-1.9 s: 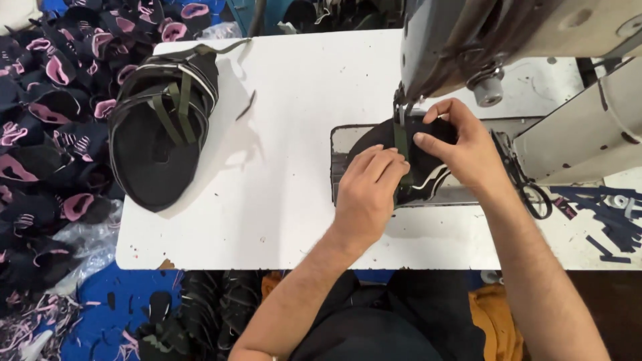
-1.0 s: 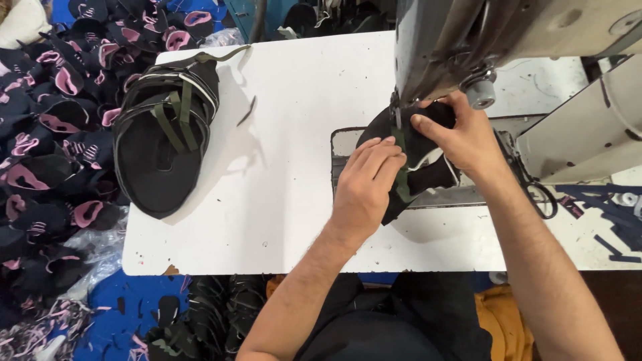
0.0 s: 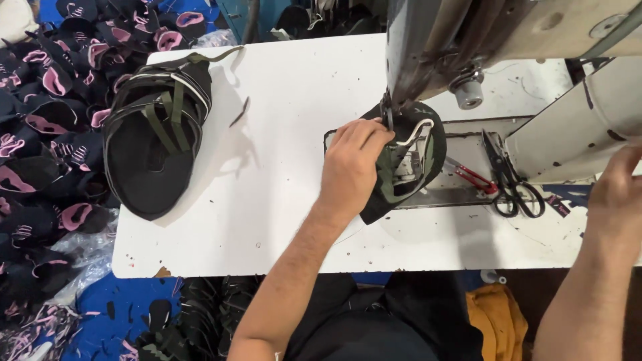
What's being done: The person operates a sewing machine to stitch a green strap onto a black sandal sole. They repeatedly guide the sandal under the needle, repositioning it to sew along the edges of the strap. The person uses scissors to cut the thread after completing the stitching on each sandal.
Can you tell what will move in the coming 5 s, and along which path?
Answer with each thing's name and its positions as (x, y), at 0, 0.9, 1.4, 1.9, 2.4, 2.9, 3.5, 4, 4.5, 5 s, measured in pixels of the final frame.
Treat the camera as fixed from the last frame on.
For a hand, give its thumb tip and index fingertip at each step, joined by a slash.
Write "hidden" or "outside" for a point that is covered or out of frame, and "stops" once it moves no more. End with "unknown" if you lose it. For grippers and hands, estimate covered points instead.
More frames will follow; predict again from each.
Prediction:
black shoe upper with green strap: (399, 155) (389, 145) (389, 148) (388, 148) (382, 152) (391, 143) (391, 125) (377, 101) (374, 109) (374, 109)
left hand: (375, 145)/(388, 135) (376, 125)/(367, 117) (377, 124)/(365, 119) (375, 126)/(365, 119) (356, 125)/(359, 103) (376, 166)/(381, 161) (376, 143)/(377, 144) (373, 128)/(372, 132) (185, 172)/(133, 182) (175, 199)/(122, 214)
right hand: (633, 161)/(623, 152) (410, 117)/(403, 112) (411, 113)/(403, 112) (410, 115)/(402, 107) (428, 169)/(441, 158) (413, 177)/(408, 155) (410, 156)/(405, 138) outside/(630, 127) (519, 209)/(518, 203) (409, 216)/(401, 208)

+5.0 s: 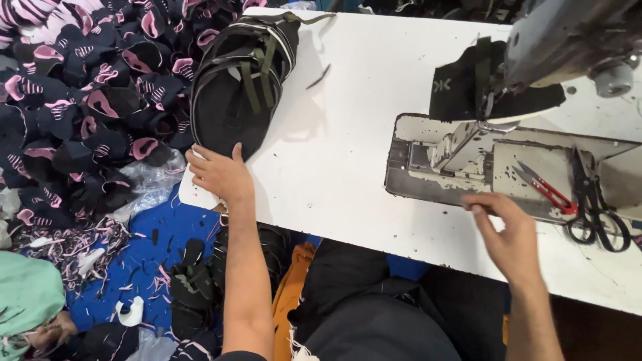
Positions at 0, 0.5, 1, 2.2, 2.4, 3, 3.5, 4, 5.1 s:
black shoe upper with green strap: (476, 85) (476, 85) (476, 85) (476, 85) (476, 85) (476, 85) (476, 85) (493, 27) (448, 5)
black shoe upper with green strap: (231, 108) (241, 150) (411, 184) (469, 264) (469, 189) (475, 149) (482, 142) (484, 138) (490, 153)
red thread snips: (547, 189) (547, 189) (547, 189) (547, 189) (547, 189) (547, 189) (547, 189) outside outside
left hand: (238, 144)/(191, 148) (224, 184)/(204, 168) (418, 198)/(404, 171) (472, 299)/(468, 246) (469, 203)/(457, 160) (477, 104)/(468, 103) (480, 82)/(475, 74) (487, 66)/(472, 10) (509, 123)/(521, 109)
right hand: (477, 205)/(470, 195) (463, 222)/(460, 204) (453, 219)/(470, 198) (480, 287)/(485, 235) (487, 195)/(497, 172) (513, 117)/(535, 104) (547, 158)/(556, 147) (600, 131)/(609, 127) (562, 133)/(567, 127)

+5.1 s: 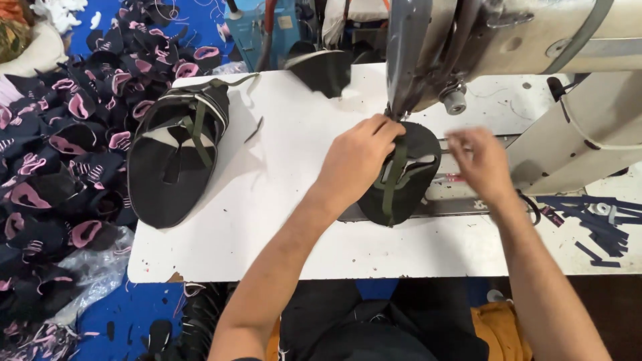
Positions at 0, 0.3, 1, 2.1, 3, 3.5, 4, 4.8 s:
black shoe upper with green strap: (399, 172) (392, 162) (390, 168) (385, 158) (389, 165) (377, 168) (380, 165) (382, 164)
left hand: (392, 148)/(396, 136) (386, 167)/(388, 164) (379, 159)/(378, 155) (383, 163)/(384, 157) (353, 128)/(362, 124) (364, 148)/(357, 147) stops
right hand: (447, 147)/(450, 142) (405, 133)/(409, 124) (399, 123)/(406, 116) (397, 138)/(401, 115) (401, 122)/(402, 110) (522, 121)/(533, 98) (599, 146)/(590, 129) (621, 143)/(617, 123)

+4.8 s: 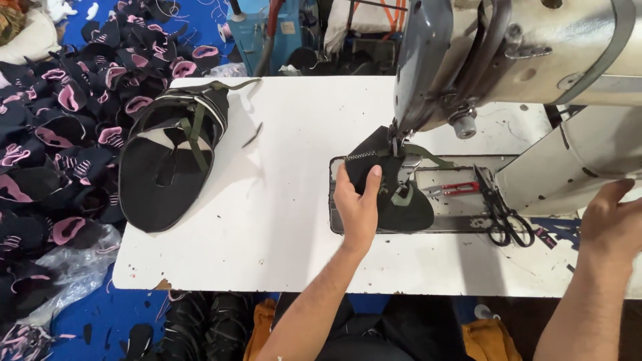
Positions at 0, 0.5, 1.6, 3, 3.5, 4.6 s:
black shoe upper with green strap: (388, 180) (388, 179) (389, 179) (382, 178) (397, 172) (399, 143)
left hand: (377, 167)/(369, 165) (376, 166)/(368, 162) (378, 170)/(371, 164) (370, 146)/(368, 126) (377, 181)/(378, 170) (378, 163)/(382, 148)
right hand: (625, 179)/(621, 159) (620, 185)/(628, 170) (607, 193)/(613, 175) (392, 197)/(407, 187) (404, 215)/(413, 168) (423, 180)/(408, 160)

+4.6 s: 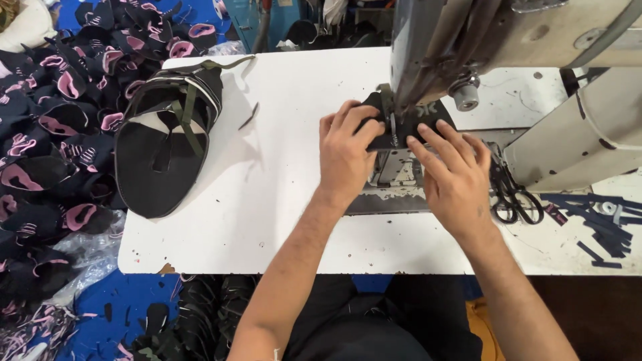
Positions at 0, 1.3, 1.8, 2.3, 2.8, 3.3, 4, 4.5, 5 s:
black shoe upper with green strap: (401, 122) (369, 139) (381, 140) (373, 138) (375, 135) (372, 129) (372, 129) (367, 126) (411, 161)
left hand: (378, 145)/(381, 130) (318, 159)/(336, 152) (382, 149)/(382, 139) (379, 140)/(373, 138) (369, 137)/(358, 120) (365, 128)/(354, 115) (365, 128)/(353, 117) (348, 105)/(327, 88) (371, 157)/(365, 140)
right hand: (427, 163)/(409, 142) (596, 167)/(597, 142) (393, 185)/(393, 183) (416, 145)/(427, 128) (399, 145)/(413, 117) (405, 137)/(414, 114) (633, 158)/(615, 141) (586, 187)/(627, 166) (445, 131)/(450, 115)

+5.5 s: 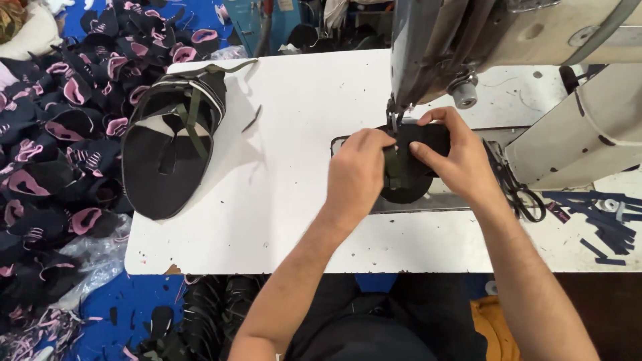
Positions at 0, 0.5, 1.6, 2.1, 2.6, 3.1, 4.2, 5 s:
black shoe upper with green strap: (404, 160) (395, 160) (402, 159) (397, 159) (387, 150) (390, 148) (397, 136) (397, 120)
left hand: (385, 151)/(393, 141) (388, 171)/(391, 167) (383, 149)/(392, 140) (379, 147)/(387, 139) (385, 146)/(386, 137) (381, 128)/(371, 122) (380, 160)/(387, 161) (382, 137)/(385, 138)
right hand: (414, 147)/(427, 123) (411, 143)/(422, 128) (416, 115)/(420, 110) (623, 156)/(640, 140) (418, 111)/(404, 104) (410, 113)/(405, 116) (443, 139)/(455, 119) (422, 160)/(404, 146)

